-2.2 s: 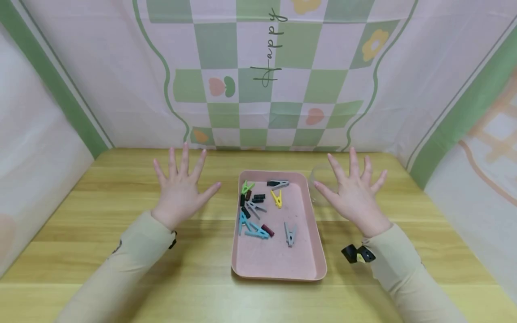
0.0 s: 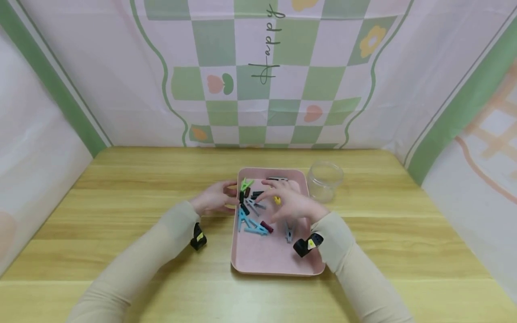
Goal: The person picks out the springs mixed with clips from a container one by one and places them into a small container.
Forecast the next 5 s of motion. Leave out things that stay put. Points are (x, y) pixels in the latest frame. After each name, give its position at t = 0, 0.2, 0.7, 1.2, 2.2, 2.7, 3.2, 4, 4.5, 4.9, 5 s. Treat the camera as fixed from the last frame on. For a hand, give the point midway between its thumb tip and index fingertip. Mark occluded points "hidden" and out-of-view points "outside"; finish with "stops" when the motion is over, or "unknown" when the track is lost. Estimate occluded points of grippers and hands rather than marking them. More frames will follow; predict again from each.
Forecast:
dark red spring: (267, 227) (267, 227) (267, 227) (267, 227) (266, 226) (265, 223) (264, 218) (266, 209) (267, 207) (270, 204) (272, 202)
right hand: (273, 213) (276, 220) (277, 225) (279, 229) (279, 228) (277, 225) (276, 220) (278, 213) (278, 210) (282, 206) (283, 204)

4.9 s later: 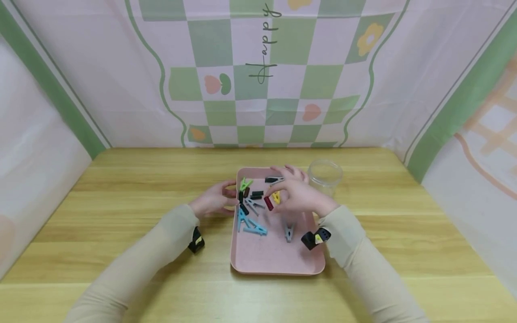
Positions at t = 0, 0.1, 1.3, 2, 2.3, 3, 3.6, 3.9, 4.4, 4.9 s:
dark red spring: (269, 204) (271, 202) (285, 184) (302, 172) (310, 163) (319, 160) (323, 165) (323, 166) (323, 169) (321, 172)
right hand: (280, 206) (282, 204) (297, 184) (314, 173) (322, 165) (331, 162) (335, 166) (335, 168) stops

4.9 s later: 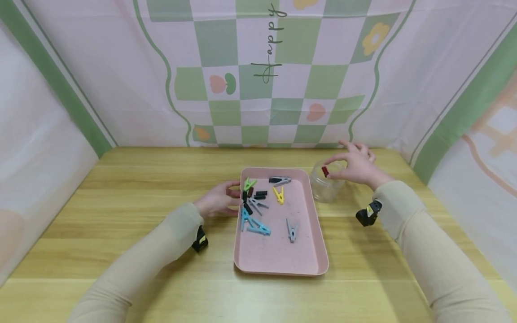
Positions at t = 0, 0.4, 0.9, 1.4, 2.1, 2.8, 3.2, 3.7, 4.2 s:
dark red spring: (326, 171) (315, 194) stops
right hand: (338, 170) (336, 168) (332, 168) (328, 166) (312, 168) (293, 175) (281, 185) (266, 188) (262, 195)

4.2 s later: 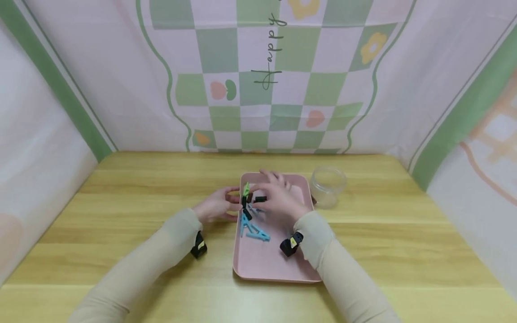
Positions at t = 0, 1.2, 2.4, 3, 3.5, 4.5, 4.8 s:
right hand: (261, 199) (260, 213) stops

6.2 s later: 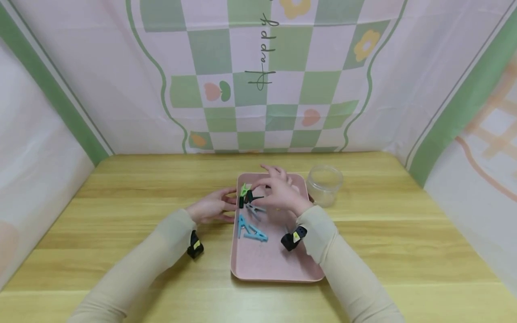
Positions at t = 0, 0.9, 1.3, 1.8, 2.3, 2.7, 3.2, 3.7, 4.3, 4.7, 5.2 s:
dark green spring: (250, 196) (252, 198) (253, 198) (256, 196) (263, 189) (272, 184) (285, 180) (299, 177) (315, 174) (321, 174) (322, 173)
right hand: (263, 197) (265, 199) (266, 199) (270, 197) (277, 190) (285, 185) (298, 181) (312, 178) (328, 177) (335, 175) (336, 174)

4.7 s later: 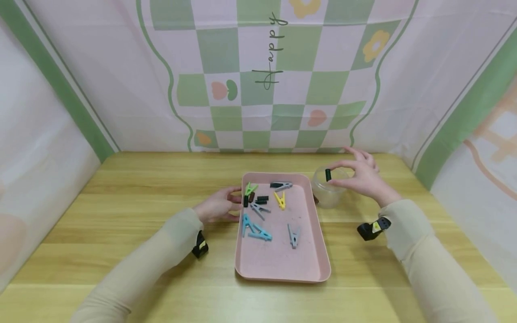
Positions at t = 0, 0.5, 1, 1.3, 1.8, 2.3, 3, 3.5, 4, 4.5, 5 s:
dark green spring: (328, 175) (329, 174) (328, 174) (328, 188) (328, 188) (328, 188) (328, 188) (328, 188) (328, 188) hidden hidden
right hand: (341, 176) (342, 175) (341, 175) (341, 175) (340, 174) (337, 173) (331, 170) (322, 166) (304, 164) (291, 170) (290, 176)

